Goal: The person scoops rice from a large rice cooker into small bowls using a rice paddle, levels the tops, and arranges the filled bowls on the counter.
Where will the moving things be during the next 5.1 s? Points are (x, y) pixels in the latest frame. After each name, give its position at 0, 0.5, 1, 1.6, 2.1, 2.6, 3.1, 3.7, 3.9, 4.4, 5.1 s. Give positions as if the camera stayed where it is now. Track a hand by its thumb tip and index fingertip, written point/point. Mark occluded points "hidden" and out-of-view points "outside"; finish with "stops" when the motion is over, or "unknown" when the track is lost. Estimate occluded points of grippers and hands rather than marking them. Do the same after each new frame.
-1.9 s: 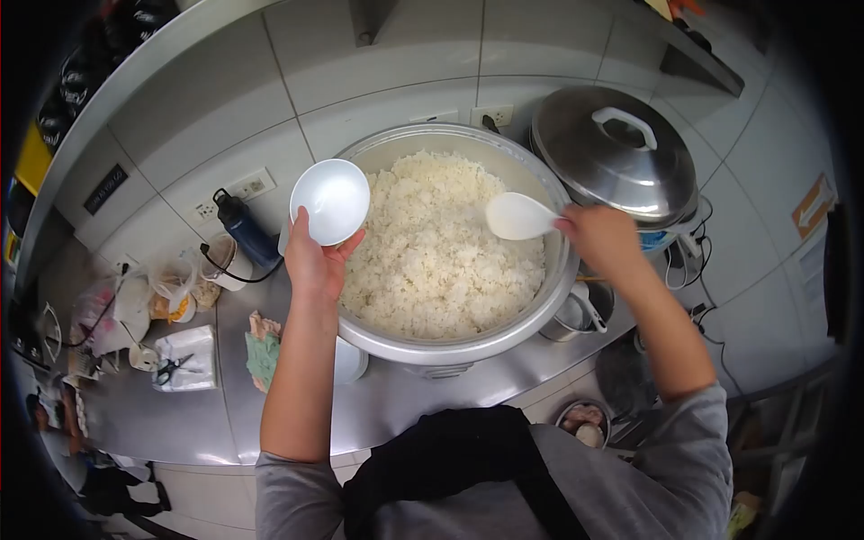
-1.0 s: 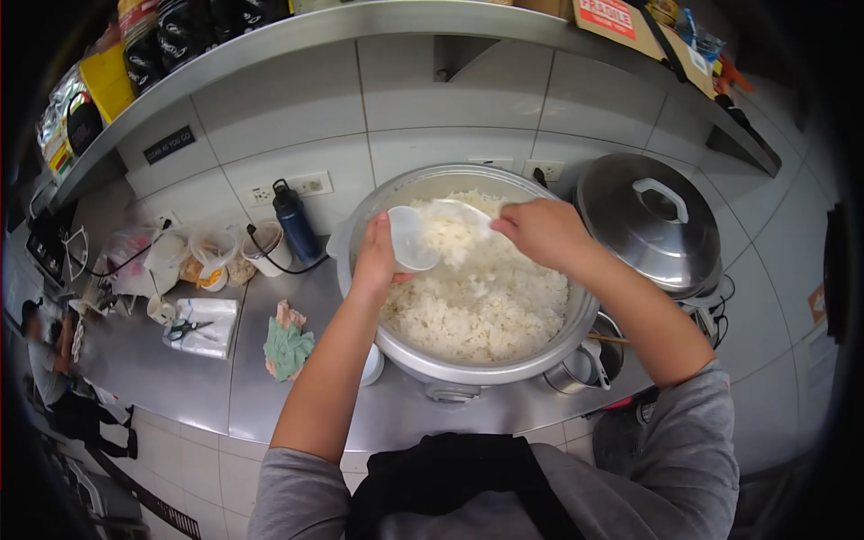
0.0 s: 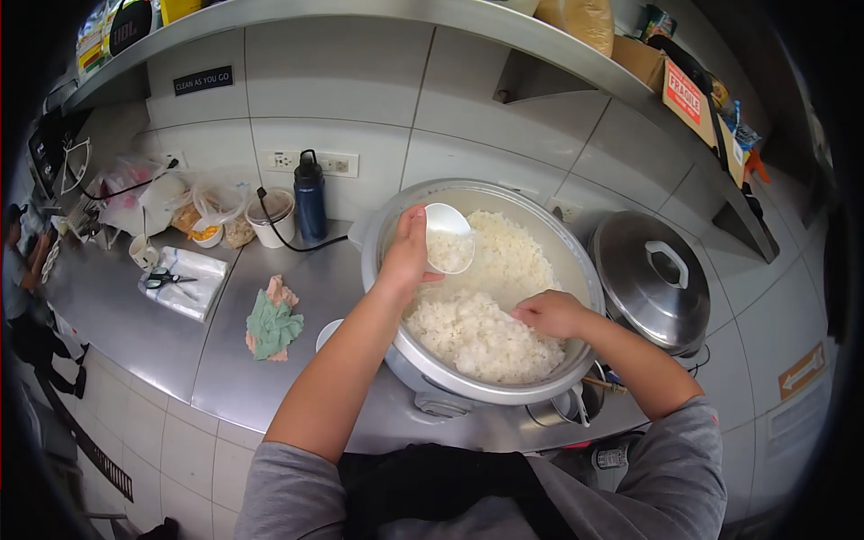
white plastic rice paddle: (502, 324) (487, 234) (491, 301) (522, 284) (517, 218) (523, 217) (528, 212) (506, 311) (497, 317) (538, 219) (534, 227)
small white bowl: (444, 239) (456, 252) (450, 240) (450, 236) (481, 244) (487, 236) (477, 245) (448, 239) (455, 237) (461, 244) (483, 261)
left hand: (419, 209)/(428, 210) (432, 217)/(448, 237) (422, 213)/(439, 220) (426, 207)/(434, 204) (451, 211)/(462, 221) (452, 207)/(471, 198) (443, 216)/(459, 206) (419, 206)/(430, 196) (425, 207)/(432, 196) (429, 221)/(445, 211) (449, 232)/(469, 225)
right hand: (515, 313)/(522, 319) (534, 247)/(538, 241) (511, 311)/(522, 314) (549, 281)/(545, 292) (567, 275)/(551, 235) (551, 269)/(547, 240) (579, 253)/(568, 227) (537, 313)/(539, 320) (529, 322)/(529, 327) (571, 259)/(566, 261) (580, 278)/(563, 247)

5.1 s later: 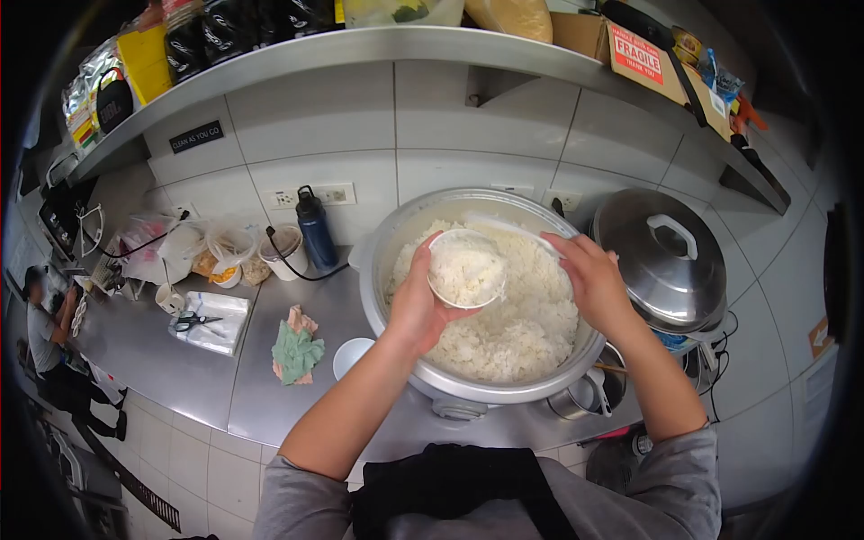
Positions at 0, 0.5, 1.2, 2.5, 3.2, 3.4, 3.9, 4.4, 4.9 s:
white plastic rice paddle: (510, 227) (495, 246) (482, 277) (539, 264) (524, 261) (459, 282) (592, 290) (569, 294) (489, 272)
small white bowl: (466, 269) (461, 265) (456, 284) (448, 282) (441, 294) (439, 298) (249, 398) (243, 376) (243, 376)
left hand: (427, 247)/(450, 236) (418, 261)/(437, 247) (409, 271)/(432, 260) (398, 282)/(422, 262) (386, 299)/(395, 267) (381, 299)/(396, 265) (221, 398)/(230, 384) (228, 369)/(223, 358) (352, 355)/(353, 340)
right hand: (566, 270)/(542, 242) (534, 299)/(523, 267) (545, 330)/(531, 300) (580, 331)/(575, 296) (543, 336)/(542, 295) (510, 350)/(504, 309) (598, 347)/(602, 321) (579, 349)/(586, 323) (533, 294)/(526, 283)

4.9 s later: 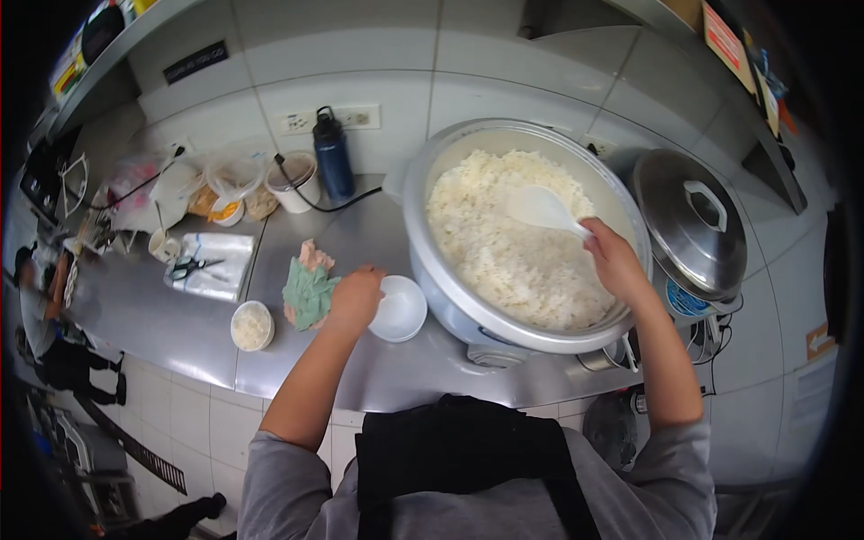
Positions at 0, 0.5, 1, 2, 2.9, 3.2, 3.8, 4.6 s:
white plastic rice paddle: (544, 211) (519, 227) (561, 215) (577, 277) (536, 247) (563, 240) (535, 163) (552, 156)
small white bowl: (397, 308) (373, 281) (478, 185) (510, 201) (503, 182) (493, 177) (506, 189) (514, 181)
left hand: (380, 295)/(381, 278) (344, 268)/(344, 253) (457, 155)/(453, 149) (499, 175)/(502, 161) (480, 153)/(485, 147) (474, 151)/(476, 143) (472, 156)/(486, 155) (474, 157)/(489, 150)
right hand: (589, 239)/(581, 227) (544, 233)/(551, 230) (594, 225)/(600, 224) (589, 272)/(596, 281) (556, 255)/(564, 256) (586, 246)/(585, 253) (607, 218)/(581, 175) (614, 212)/(595, 180)

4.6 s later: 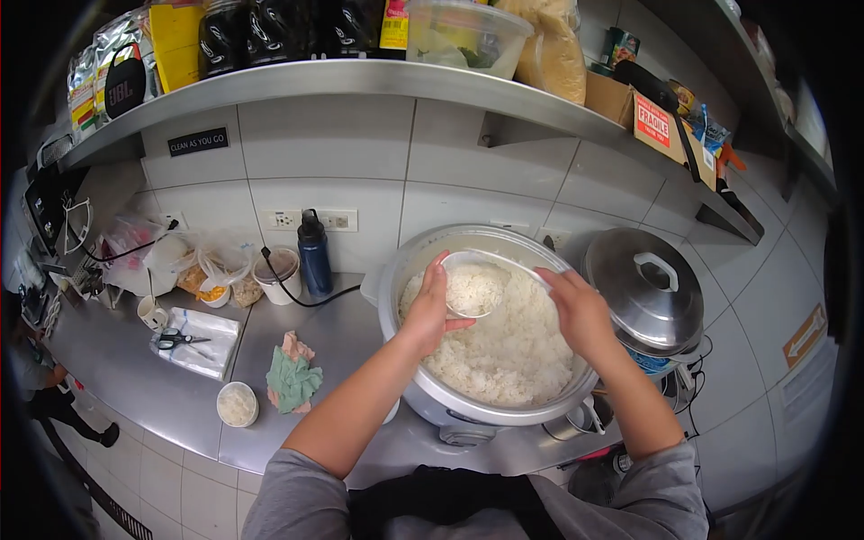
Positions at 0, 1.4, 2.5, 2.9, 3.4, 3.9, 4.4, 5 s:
white plastic rice paddle: (502, 262) (523, 285) (539, 284) (539, 266) (518, 289) (522, 295) (512, 272) (502, 341)
small white bowl: (471, 285) (463, 284) (471, 284) (480, 311) (353, 400) (203, 429) (203, 392) (203, 392)
small white bowl: (391, 410) (391, 410) (391, 410) (391, 410) (391, 410) (391, 410) (391, 410) (358, 367)
left hand: (438, 266)/(451, 258) (435, 264)/(451, 256) (436, 284)/(441, 269) (442, 302)/(447, 279) (306, 406)/(322, 382) (178, 432)/(186, 426) (328, 375)/(318, 360) (335, 370)/(337, 342)
right hand: (557, 302)/(539, 279) (589, 308)/(562, 287) (543, 340)/(548, 310) (567, 302)/(558, 272) (549, 321)/(537, 294) (557, 334)/(551, 310) (535, 290)/(540, 283) (514, 344)/(522, 345)

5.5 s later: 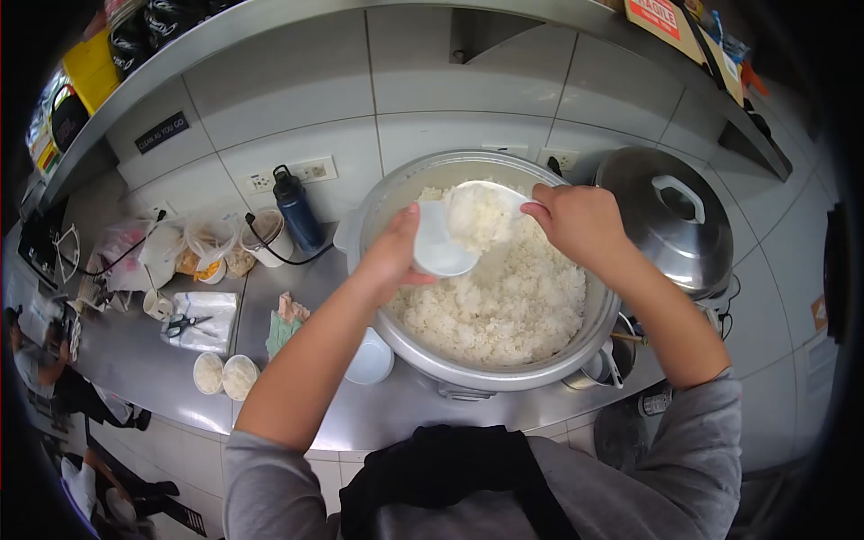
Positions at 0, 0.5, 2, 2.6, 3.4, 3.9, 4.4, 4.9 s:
white plastic rice paddle: (489, 208) (510, 285) (482, 289) (436, 212) (480, 180) (468, 190) (478, 249) (481, 253)
small white bowl: (444, 239) (423, 212) (417, 213) (423, 222) (403, 208) (379, 213) (348, 212) (365, 217)
left hand: (412, 202)/(418, 212) (381, 198)/(398, 197) (385, 196)/(403, 187) (385, 202)/(408, 194) (363, 196)/(383, 188) (358, 215)/(362, 206) (303, 211)/(329, 201) (321, 215)/(345, 200)
right hand: (526, 213)/(545, 213) (536, 286)/(553, 283) (504, 296)/(517, 301) (510, 251)/(473, 217) (510, 238)/(497, 217) (498, 262)/(493, 228) (506, 251)/(511, 250) (509, 261)/(516, 275)

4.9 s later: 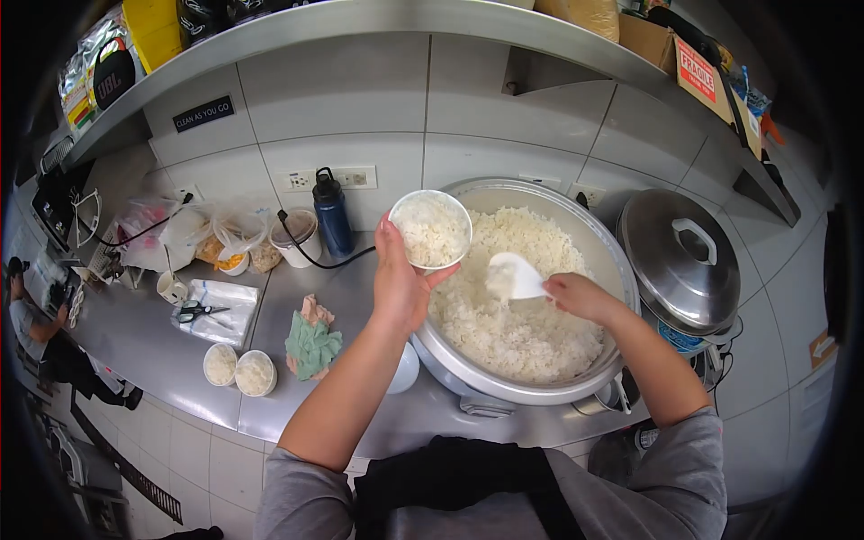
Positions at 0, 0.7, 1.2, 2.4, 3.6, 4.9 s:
white plastic rice paddle: (517, 277) (512, 218) (511, 260) (504, 312) (350, 327) (539, 275)
small white bowl: (429, 229) (463, 248) (463, 252) (439, 246) (337, 335) (221, 383)
left hand: (384, 222)/(402, 210) (429, 230)/(438, 224) (427, 233)/(441, 227) (401, 230)/(419, 219) (278, 377)/(288, 329) (210, 394)/(203, 400)
right hand: (542, 286)/(546, 300) (572, 273)/(553, 233) (581, 304)/(564, 271) (533, 312)/(531, 322) (448, 372)/(414, 337) (545, 343)/(547, 309)

